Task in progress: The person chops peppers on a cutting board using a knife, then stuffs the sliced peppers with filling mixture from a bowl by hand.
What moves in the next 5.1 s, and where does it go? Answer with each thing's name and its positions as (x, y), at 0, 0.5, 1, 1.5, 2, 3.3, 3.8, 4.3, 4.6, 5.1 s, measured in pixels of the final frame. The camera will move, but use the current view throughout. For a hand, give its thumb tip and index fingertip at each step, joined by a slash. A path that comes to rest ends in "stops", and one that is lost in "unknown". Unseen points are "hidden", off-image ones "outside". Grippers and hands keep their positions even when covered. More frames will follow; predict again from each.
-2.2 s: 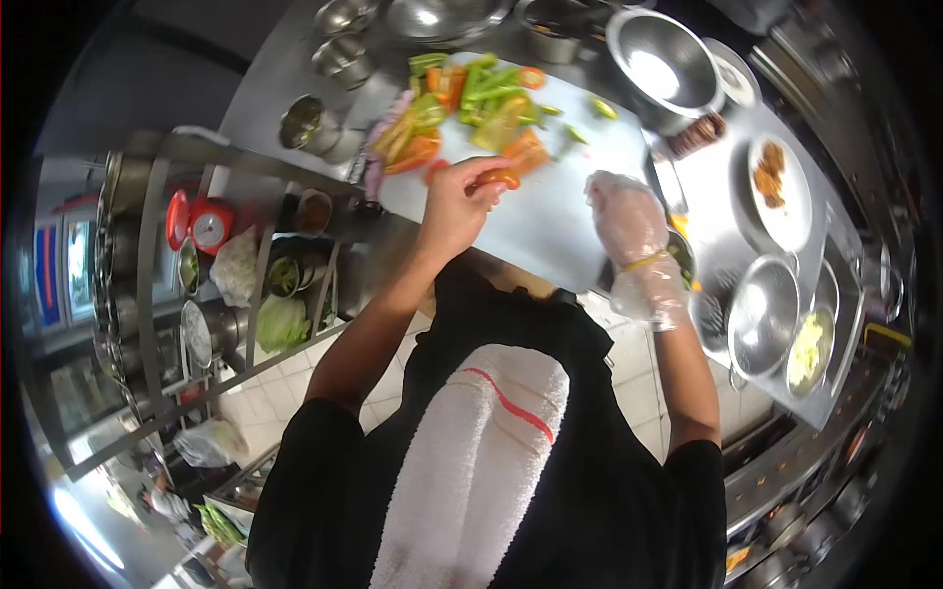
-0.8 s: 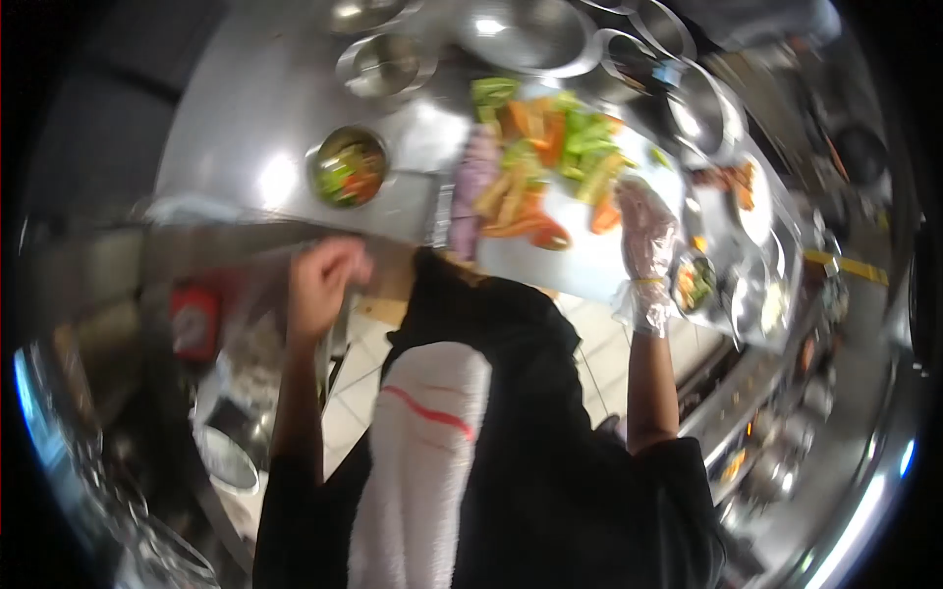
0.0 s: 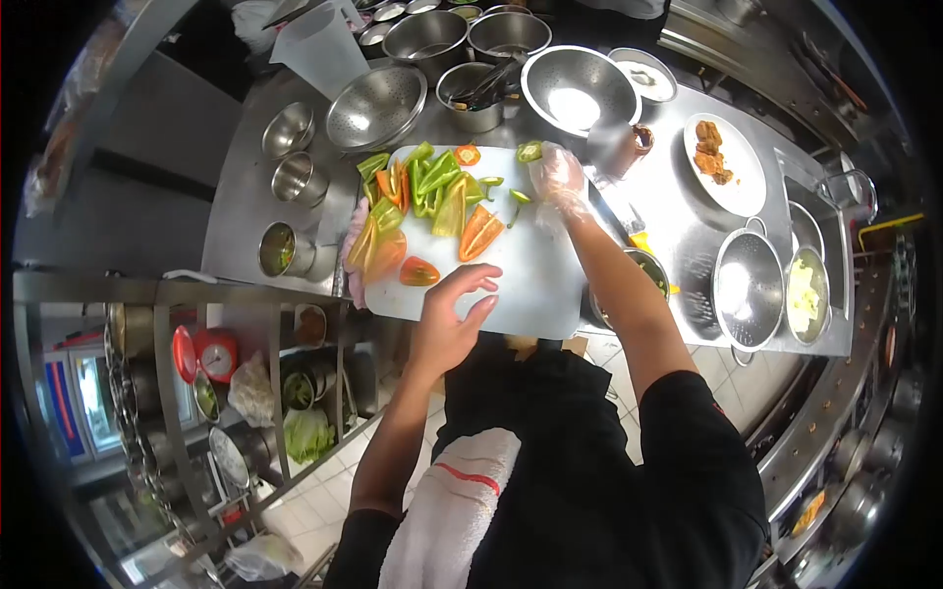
green pepper top: (529, 152) (529, 152) (538, 231) (587, 251) (638, 276) (598, 268) (439, 276) (261, 285) (265, 266) (260, 254)
left hand: (492, 297)/(496, 268) (540, 266)/(542, 238) (549, 249)/(534, 208) (652, 267)/(639, 271) (653, 244)/(644, 260) (612, 259)/(603, 259) (453, 261)/(458, 249) (262, 291)/(252, 274) (270, 272)/(268, 258) (260, 259)/(262, 239)
right hand: (536, 159)/(543, 157) (543, 163)/(550, 162) (546, 243)/(548, 235) (631, 300)/(628, 297) (635, 305)/(636, 298) (636, 299)/(646, 296) (464, 258)/(469, 260) (262, 261)/(253, 247) (265, 260)/(266, 257) (266, 255)/(263, 239)

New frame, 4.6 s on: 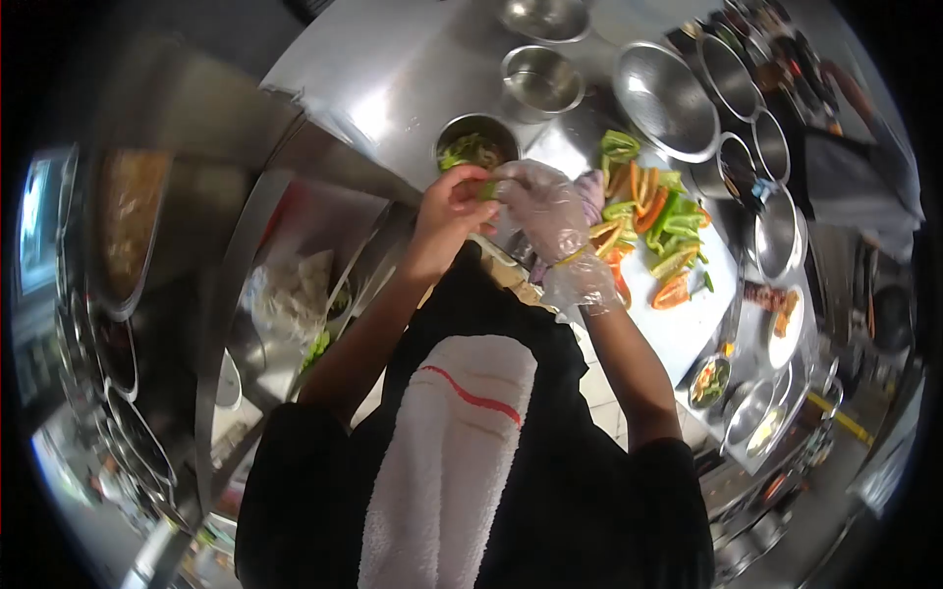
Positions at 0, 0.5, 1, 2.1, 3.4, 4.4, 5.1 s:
green pepper top: (485, 188) (475, 158) hidden hidden hidden hidden hidden
green pepper top with stem: (706, 280) (706, 280) (706, 280) (706, 408) (685, 396) (695, 381) (695, 357)
left hand: (488, 201)/(488, 175) (458, 158)/(483, 136) (550, 235)/(574, 223) (724, 440)/(745, 429) (729, 396)/(715, 414) (718, 408)/(718, 403) (731, 375)/(729, 375)
right hand: (499, 185)/(493, 176) (501, 176)/(503, 147) (702, 281)/(701, 291) (725, 435)/(722, 426) (706, 422)/(702, 421) (717, 415)/(712, 417) (725, 400)/(728, 400)

